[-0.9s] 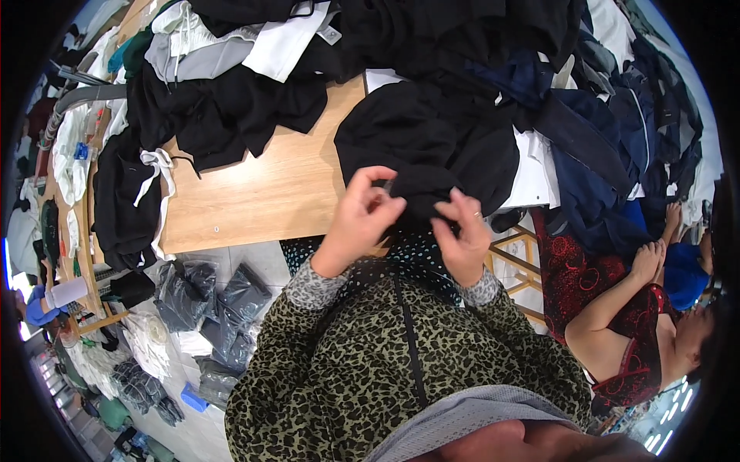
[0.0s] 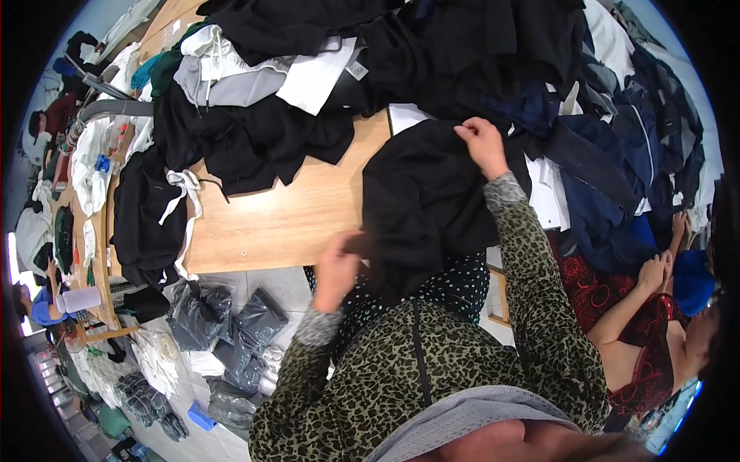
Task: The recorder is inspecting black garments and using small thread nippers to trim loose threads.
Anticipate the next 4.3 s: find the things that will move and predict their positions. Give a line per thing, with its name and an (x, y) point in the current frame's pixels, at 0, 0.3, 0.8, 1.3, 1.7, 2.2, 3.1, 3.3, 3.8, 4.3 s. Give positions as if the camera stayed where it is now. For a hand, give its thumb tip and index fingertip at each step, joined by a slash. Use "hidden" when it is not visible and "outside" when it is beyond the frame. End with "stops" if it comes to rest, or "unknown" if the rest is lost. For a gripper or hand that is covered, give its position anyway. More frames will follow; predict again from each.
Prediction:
black trousers: (422, 202) (404, 203) (406, 219) (392, 205) (447, 247) (406, 243) (391, 254) (403, 262) (389, 253) (392, 262)
small metal thread nippers: (274, 239) (245, 243) (270, 228) (313, 213) (388, 191) hidden hidden hidden (379, 189) (394, 212)
left hand: (355, 258)/(359, 234) (255, 230)/(250, 220) (286, 223)/(274, 216) (215, 185)/(212, 171) (410, 209)/(423, 197) (329, 179)/(335, 173) (344, 204)/(342, 197) (408, 239)/(419, 218) (395, 191)/(399, 188) (409, 219)/(410, 223)
right hand: (456, 128)/(463, 127) (521, 146)/(518, 149) (518, 194)/(516, 194) (524, 166)/(522, 162) (472, 216)/(471, 199) (480, 245)/(470, 228) (433, 237)/(429, 227) (428, 231)/(422, 230) (408, 242)/(419, 194) (414, 239)/(408, 238)

